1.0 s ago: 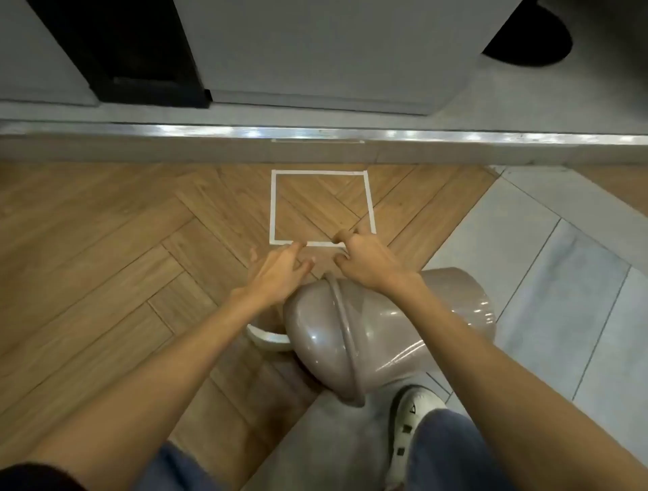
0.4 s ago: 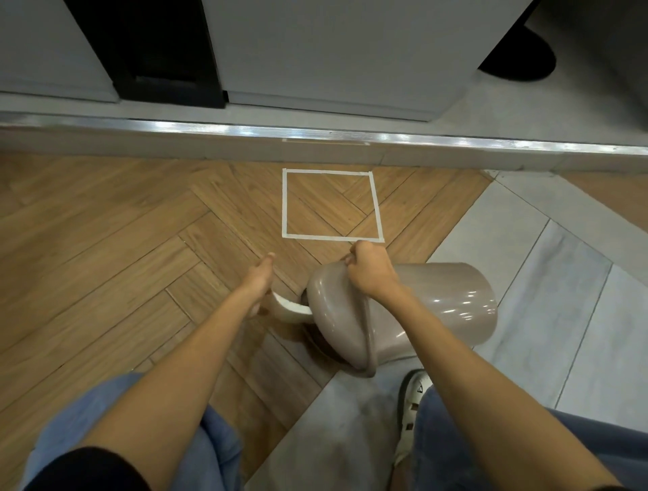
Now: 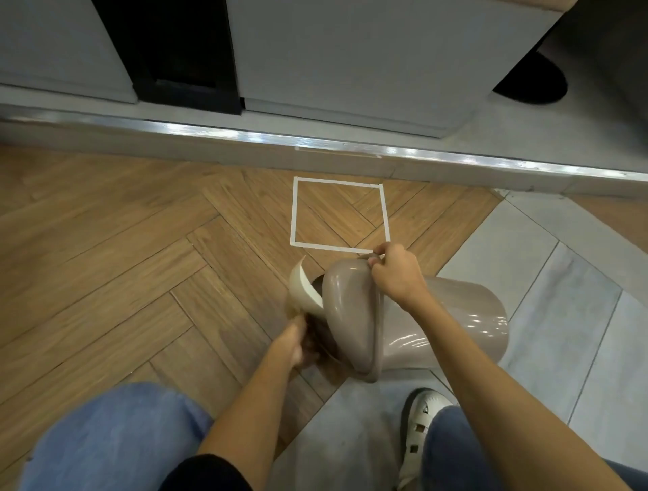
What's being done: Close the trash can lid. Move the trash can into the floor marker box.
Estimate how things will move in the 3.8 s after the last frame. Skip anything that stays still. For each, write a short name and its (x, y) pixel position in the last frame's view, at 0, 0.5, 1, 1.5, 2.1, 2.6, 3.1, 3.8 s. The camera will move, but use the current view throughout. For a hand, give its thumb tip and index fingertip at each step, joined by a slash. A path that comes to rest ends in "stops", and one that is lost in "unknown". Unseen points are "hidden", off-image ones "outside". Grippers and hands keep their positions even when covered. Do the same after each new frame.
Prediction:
taupe trash can with white swing lid: (400, 322) (398, 285) (383, 265) (388, 267) (386, 263) (372, 201) (368, 163) (367, 158)
left hand: (310, 311)/(324, 327) (308, 261)/(320, 271) (336, 222)/(322, 226) (361, 242)/(333, 244) (314, 252)/(338, 262) (312, 185)/(334, 201) (321, 140)/(332, 163) (321, 136)/(329, 158)
right hand: (378, 255)/(378, 263) (426, 208)/(414, 212) (445, 222)/(428, 226) (441, 231)/(429, 231) (470, 237)/(438, 240) (447, 158)/(415, 174) (433, 116)/(404, 145) (433, 110)/(408, 143)

